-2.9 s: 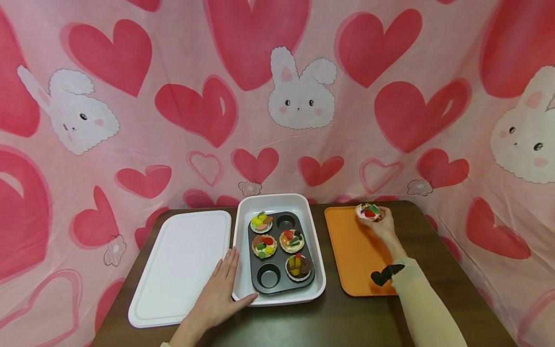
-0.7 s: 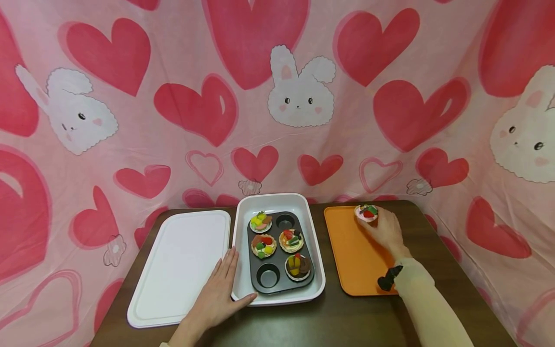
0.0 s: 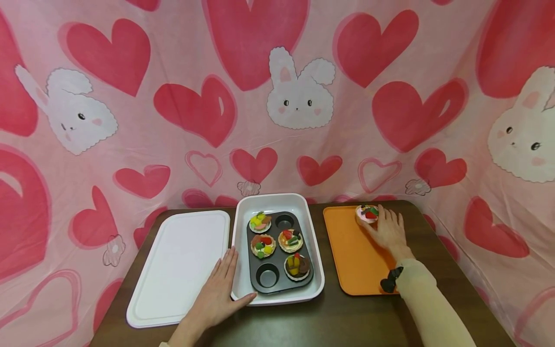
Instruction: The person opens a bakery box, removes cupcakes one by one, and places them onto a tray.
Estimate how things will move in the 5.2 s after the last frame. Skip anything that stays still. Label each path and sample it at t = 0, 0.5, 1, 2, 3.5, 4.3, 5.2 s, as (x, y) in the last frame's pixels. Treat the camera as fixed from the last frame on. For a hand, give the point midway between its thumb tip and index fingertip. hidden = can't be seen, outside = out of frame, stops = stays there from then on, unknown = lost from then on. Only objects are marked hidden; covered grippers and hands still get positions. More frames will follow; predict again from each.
cream cupcake with mixed fruit and green leaf: (290, 240) (290, 240) (290, 240) (290, 240) (289, 239) (291, 235) (294, 229)
right hand: (373, 215) (356, 211) (325, 224) (293, 238) (286, 244) (287, 240) (290, 234)

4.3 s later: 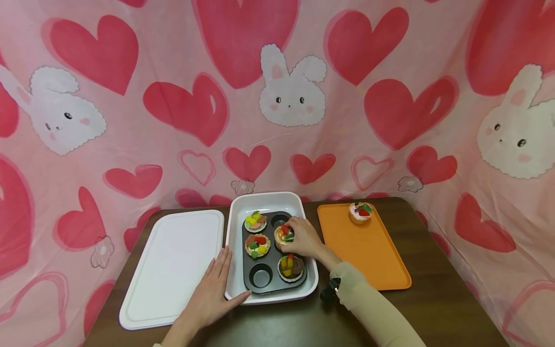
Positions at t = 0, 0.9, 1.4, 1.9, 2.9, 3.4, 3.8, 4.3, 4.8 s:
cream cupcake with mixed fruit and green leaf: (284, 234) (288, 228) (285, 230) (287, 229) (284, 225) (287, 220) (294, 216) (297, 216) (303, 215)
right hand: (281, 239) (284, 233) (280, 235) (283, 233) (284, 228) (289, 222) (296, 218) (301, 218) (305, 218)

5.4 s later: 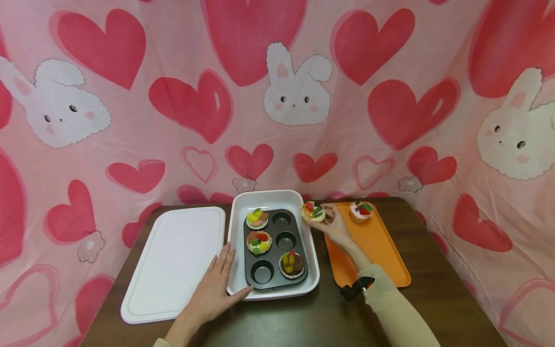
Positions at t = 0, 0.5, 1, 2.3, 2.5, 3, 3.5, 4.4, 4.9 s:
cream cupcake with mixed fruit and green leaf: (313, 212) (324, 211) (329, 210) (332, 211) stops
right hand: (316, 215) (327, 213) (332, 212) (335, 214) stops

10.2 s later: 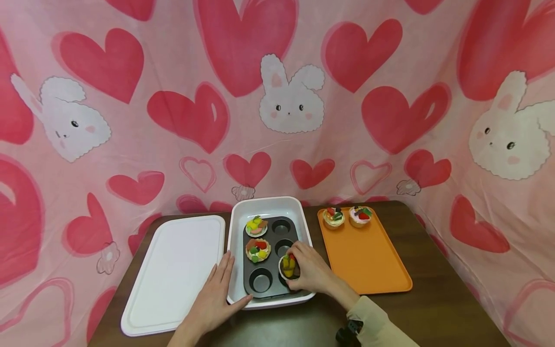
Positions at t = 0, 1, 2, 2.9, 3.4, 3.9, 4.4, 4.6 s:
chocolate cupcake with yellow fruit: (290, 266) (285, 250) (289, 241) (314, 237) (325, 238) (334, 238) (344, 237) (348, 237)
right hand: (286, 272) (283, 254) (291, 244) (315, 239) (327, 240) (337, 240) (348, 239) (351, 238)

